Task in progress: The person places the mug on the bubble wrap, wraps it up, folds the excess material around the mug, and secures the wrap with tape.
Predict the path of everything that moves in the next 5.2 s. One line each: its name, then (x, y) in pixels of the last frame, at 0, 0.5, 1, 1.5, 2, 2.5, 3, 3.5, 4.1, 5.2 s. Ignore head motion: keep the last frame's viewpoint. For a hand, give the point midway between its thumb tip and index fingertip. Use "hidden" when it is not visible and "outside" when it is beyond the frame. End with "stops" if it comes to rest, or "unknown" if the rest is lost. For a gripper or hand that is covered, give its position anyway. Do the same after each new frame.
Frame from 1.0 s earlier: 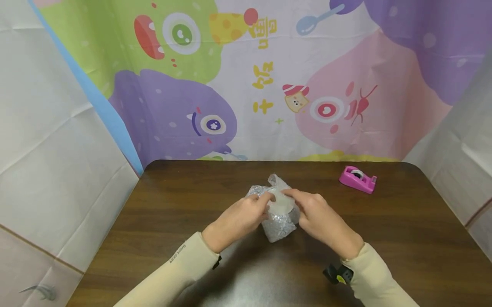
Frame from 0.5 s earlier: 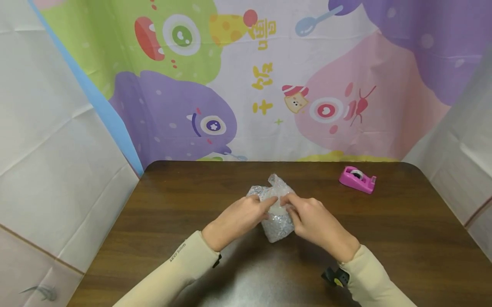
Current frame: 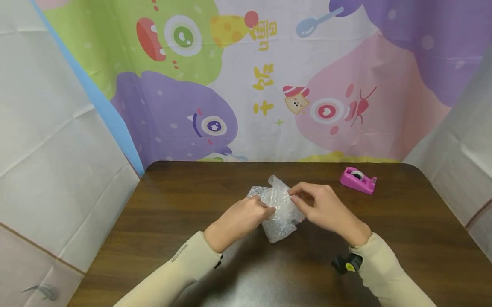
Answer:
left hand: (263, 213) (263, 211) (264, 211) (266, 209) (268, 207) (269, 208) (268, 206) (271, 206) (270, 212) (270, 217)

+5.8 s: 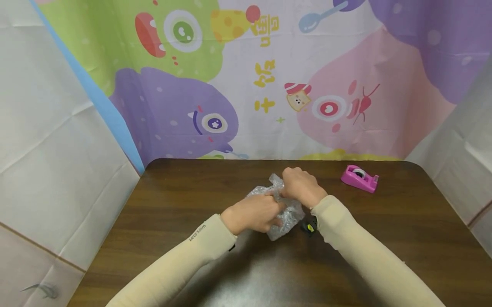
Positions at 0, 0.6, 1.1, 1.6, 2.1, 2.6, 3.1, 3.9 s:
right hand: (279, 191) (278, 188) (287, 183) (313, 176) (335, 175) (344, 170) (348, 168) (358, 166)

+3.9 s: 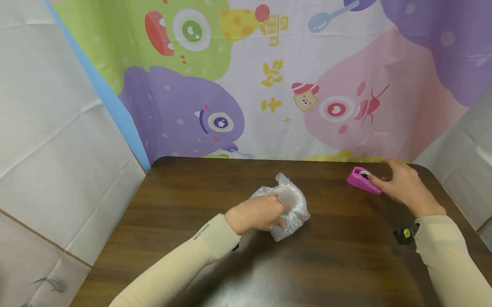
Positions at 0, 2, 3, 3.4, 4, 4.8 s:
pink tape dispenser: (364, 181) hidden (354, 174) stops

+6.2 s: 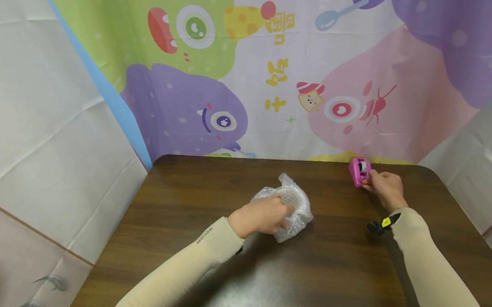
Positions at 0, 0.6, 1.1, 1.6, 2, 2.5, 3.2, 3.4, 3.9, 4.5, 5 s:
pink tape dispenser: (361, 172) (360, 171) (371, 173) stops
right hand: (359, 172) (361, 174) (361, 175) (370, 173) (371, 174) (366, 180) (361, 188) (364, 191) (373, 182) (366, 179) (363, 176)

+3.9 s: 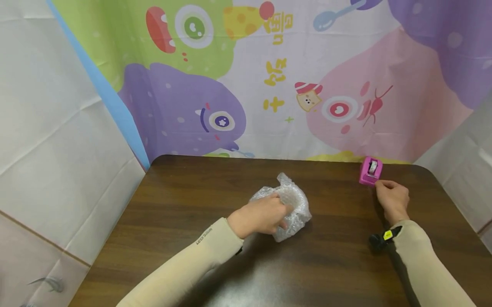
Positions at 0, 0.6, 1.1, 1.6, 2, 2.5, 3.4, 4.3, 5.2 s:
strip of clear tape: hidden hidden hidden hidden hidden hidden hidden (378, 185) (356, 187)
right hand: (370, 181) (363, 178) (360, 176) (360, 178) (367, 180) (366, 182) (368, 181) (368, 183) (347, 183)

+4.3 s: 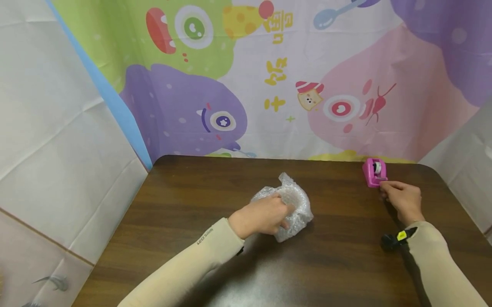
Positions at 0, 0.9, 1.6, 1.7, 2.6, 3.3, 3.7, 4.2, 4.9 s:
strip of clear tape: (381, 185) (359, 187) (326, 197) (321, 199) (296, 217) (294, 218) (296, 217) (301, 214) (300, 218)
right hand: (371, 183) (350, 183) (320, 191) (315, 195) (294, 214) (292, 215) (295, 214) (303, 205) (299, 211)

